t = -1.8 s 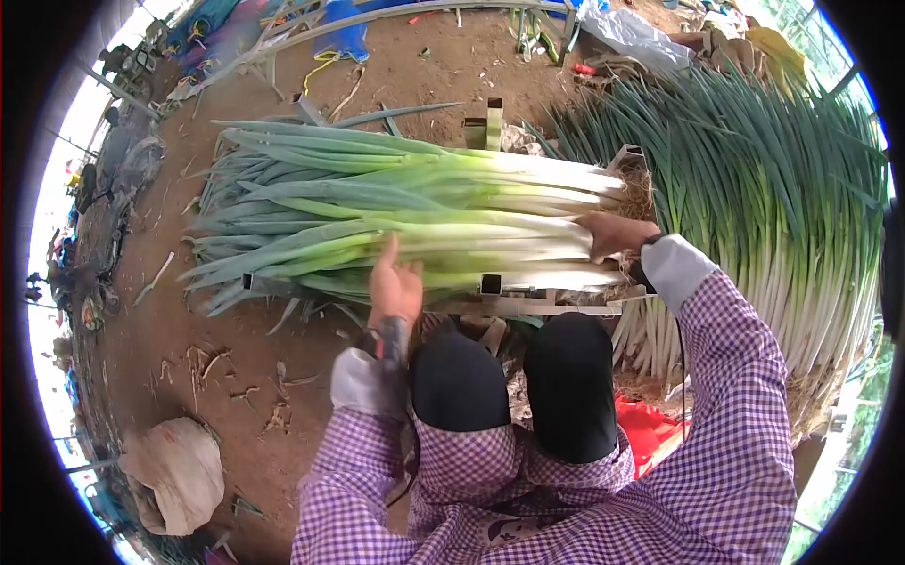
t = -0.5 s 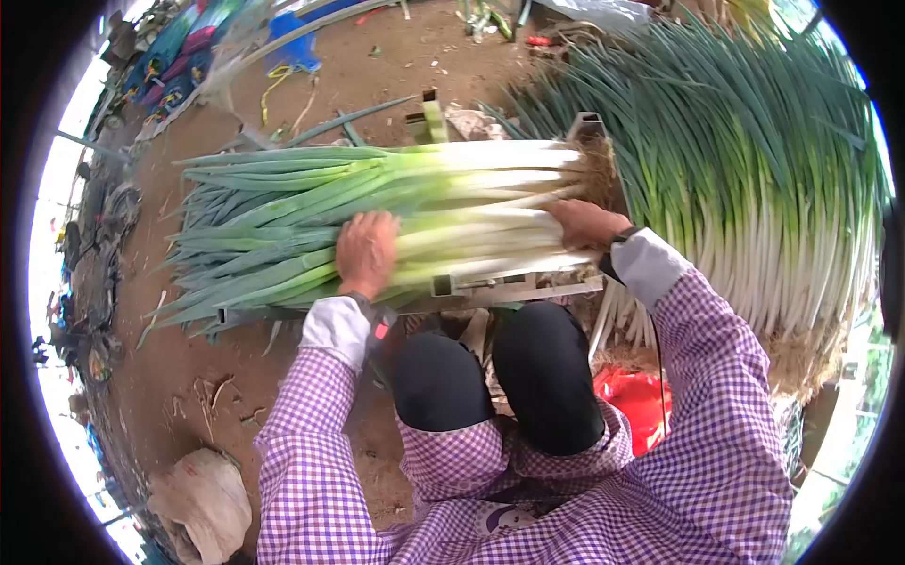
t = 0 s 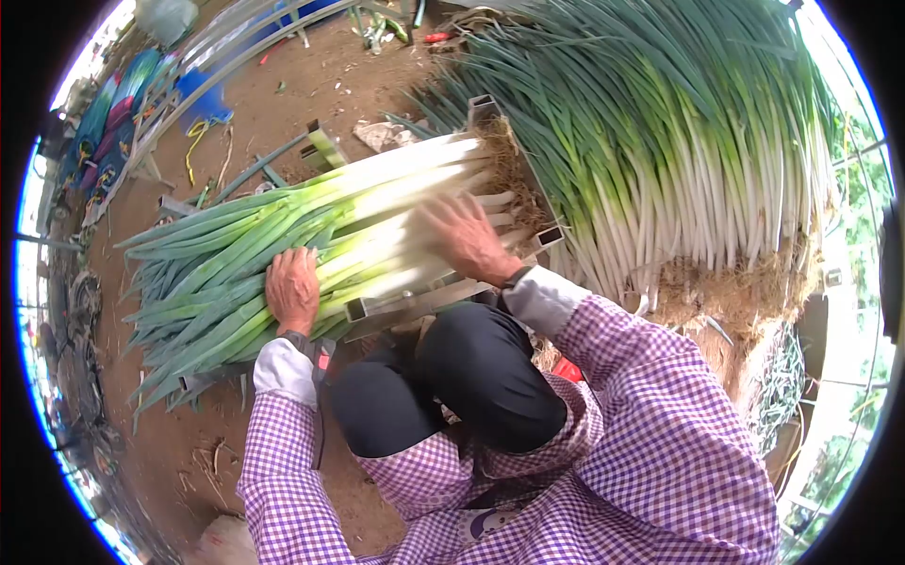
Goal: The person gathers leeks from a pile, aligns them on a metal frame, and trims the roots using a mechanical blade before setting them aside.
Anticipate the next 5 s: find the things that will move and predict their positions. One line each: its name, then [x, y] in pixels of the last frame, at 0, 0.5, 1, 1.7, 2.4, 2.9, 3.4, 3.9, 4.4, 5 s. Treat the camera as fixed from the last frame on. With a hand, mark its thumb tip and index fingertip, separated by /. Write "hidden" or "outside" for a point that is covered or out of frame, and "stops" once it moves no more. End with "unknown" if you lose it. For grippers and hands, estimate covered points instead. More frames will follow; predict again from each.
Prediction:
bunch of leeks: hidden hidden hidden [545, 233] [547, 240] [550, 229] [544, 227] [597, 242] [626, 299] [687, 409]
left hand: [312, 254]/[306, 258] [335, 269]/[313, 244] [331, 272]/[312, 243] [325, 273]/[309, 242] [325, 272]/[309, 242] [326, 273]/[309, 243] [327, 274]/[308, 242] [338, 274]/[310, 244] [564, 317]/[577, 297] [660, 370]/[693, 340]
right hand: [423, 247]/[418, 204] [430, 243]/[422, 208] [608, 245]/[608, 233] [538, 285]/[557, 264] [556, 273]/[567, 266] [544, 266]/[568, 251] [537, 265]/[564, 247] [625, 322]/[618, 299] [657, 412]/[648, 386] [683, 508]/[686, 459]

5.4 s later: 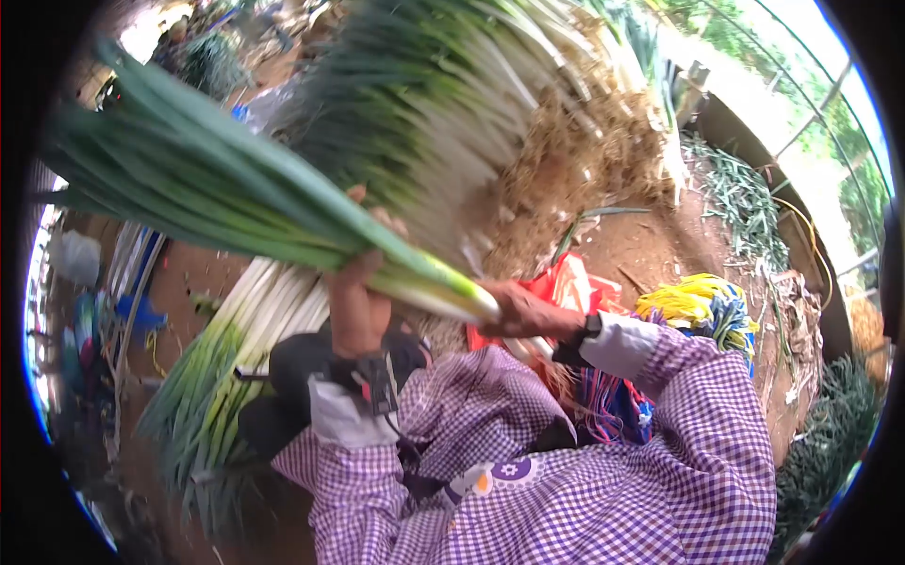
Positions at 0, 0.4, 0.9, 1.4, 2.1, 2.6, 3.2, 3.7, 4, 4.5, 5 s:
bunch of leeks: [382, 261] [398, 271] [401, 267] [346, 234] [191, 299] [217, 355] [224, 357] [217, 355] [223, 348] stops
left hand: [380, 251]/[361, 192] [427, 286]/[417, 270] [439, 295]/[425, 277] [366, 245]/[347, 231] [142, 310]/[140, 304] [176, 382]/[180, 373] [205, 385]/[212, 383] [198, 361]/[179, 348] [209, 363]/[193, 355] stops
right hand: [479, 336]/[454, 294] [421, 310]/[412, 280] [415, 306]/[410, 280] [372, 284]/[367, 262] [314, 246]/[301, 228] [248, 298]/[233, 287] [277, 288]/[262, 269] [261, 291]/[243, 265] [260, 289]/[247, 264] [267, 288]/[255, 290] [266, 284]/[258, 282]

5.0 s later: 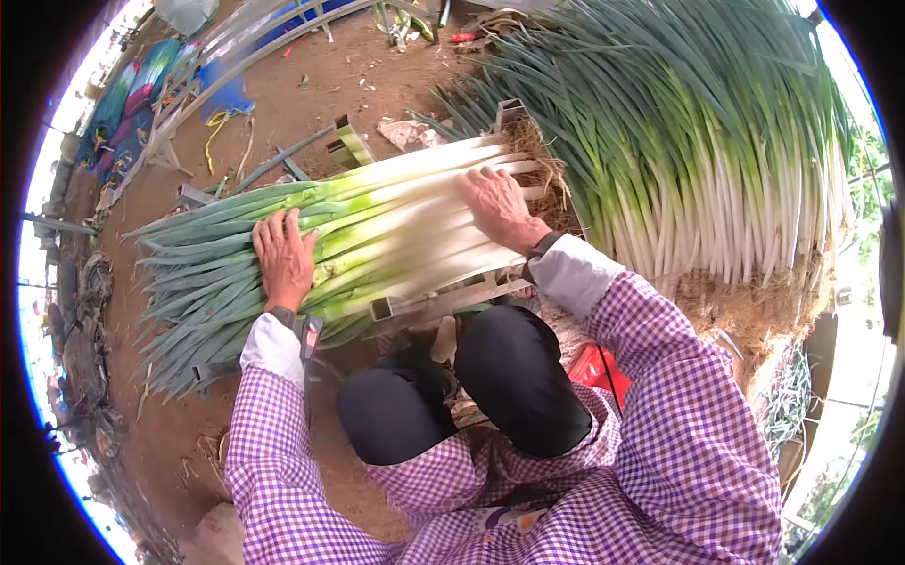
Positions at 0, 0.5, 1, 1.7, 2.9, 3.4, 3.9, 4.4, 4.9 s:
small bunch of leeks: hidden hidden hidden hidden hidden hidden [601, 243] [649, 249] [736, 317]
left hand: [311, 233]/[294, 209] [318, 264]/[304, 225] [304, 281]/[300, 263] [329, 319]/[327, 296] [354, 322]/[343, 297] [358, 327]/[345, 297] [364, 327]/[351, 298] [366, 328]/[350, 301] [367, 314]/[359, 292]
right hand: [473, 195]/[462, 184] [489, 231]/[476, 216] [491, 236]/[477, 215] [491, 256]/[472, 246] [508, 287]/[500, 264] [617, 300]/[636, 268] [612, 306]/[629, 273] [650, 303]/[643, 293] [743, 384]/[710, 362]

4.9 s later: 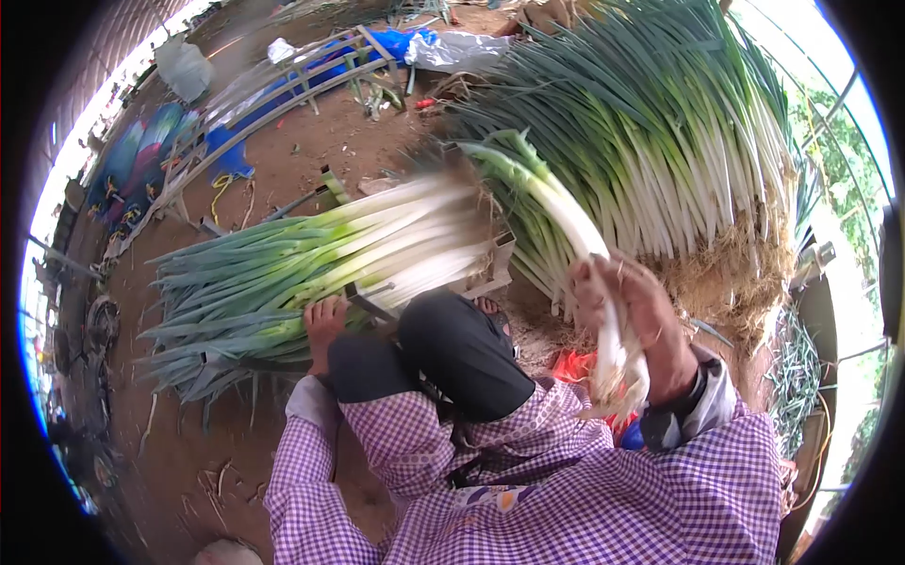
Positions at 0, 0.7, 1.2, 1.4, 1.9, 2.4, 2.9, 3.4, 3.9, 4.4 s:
small bunch of leeks: [544, 191] [269, 198] [335, 281] [336, 279] [345, 274] [355, 267] hidden hidden hidden hidden
left hand: [347, 317]/[341, 298] [360, 319]/[346, 294] [347, 325]/[338, 294] [319, 307]/[316, 281] [322, 298]/[313, 270] [326, 298]/[314, 273] [323, 294]/[311, 272] [318, 298]/[307, 272] [318, 305]/[314, 278] [323, 298]/[314, 266]
right hand: [607, 257]/[576, 253] [386, 238]/[358, 204] [438, 245]/[419, 238] [444, 243]/[427, 233] [445, 250]/[437, 235] [445, 250]/[439, 244] [464, 264]/[460, 240] [733, 181]/[742, 168] [748, 177]/[761, 174] [743, 171]/[752, 177]

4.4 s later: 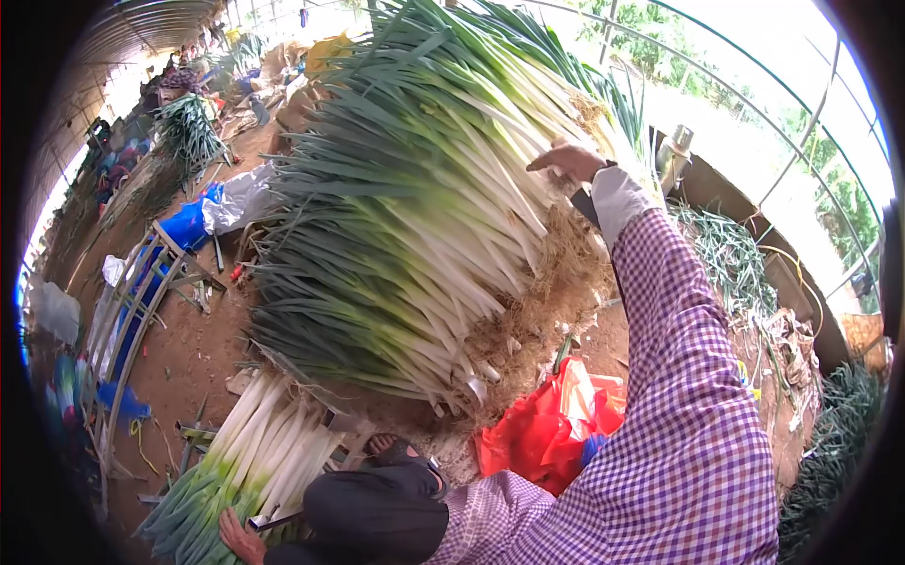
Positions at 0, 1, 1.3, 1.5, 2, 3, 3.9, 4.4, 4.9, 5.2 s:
bunch of leeks: hidden [498, 119] [497, 116] [494, 109] [491, 165] [496, 438] [490, 402] [487, 404] [536, 400] [536, 409]
left hand: [251, 522]/[226, 504] [248, 529]/[225, 509] [248, 526]/[226, 509] [248, 525]/[226, 510] [225, 516]/[204, 498] [462, 435]/[486, 399] [537, 436]/[506, 395] [526, 446]/[515, 427] [547, 451]/[534, 439] [532, 455]/[504, 433]
right hand: [528, 164]/[546, 157] [520, 188]/[524, 142] [526, 180]/[526, 139] [522, 174]/[527, 143] [508, 240]/[534, 185] [607, 518]/[592, 469] [509, 457]/[498, 410] [501, 454]/[502, 402] [516, 447]/[514, 406] [509, 448]/[507, 404]

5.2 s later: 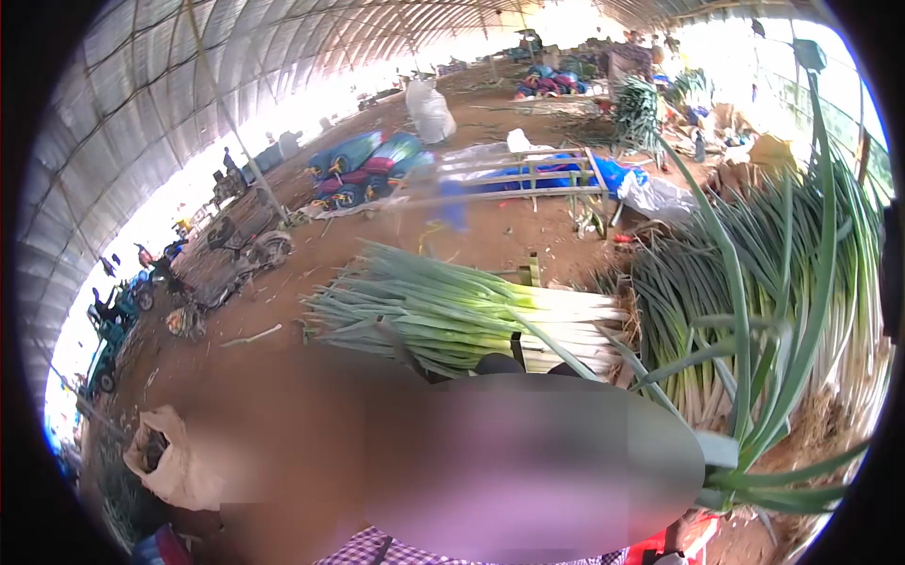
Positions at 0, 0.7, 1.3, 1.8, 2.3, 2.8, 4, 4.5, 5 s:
bunch of leeks: [724, 473] [702, 434] [700, 388] [716, 399] [695, 244] [461, 161] [488, 282] [473, 284] [480, 296]
left hand: [712, 477]/[712, 455] [707, 462]/[705, 410] [719, 413]/[714, 393] [730, 416]/[723, 401] [693, 213]/[695, 211] [426, 144]/[434, 139] [463, 268]/[459, 258] [442, 283]/[428, 280] [493, 288]/[484, 268]
right hand: [672, 489]/[701, 468] [671, 486]/[702, 458] [667, 503]/[701, 474] [667, 544]/[703, 516] [760, 395]/[784, 339] [540, 218]/[536, 188] [583, 319]/[572, 306] stops

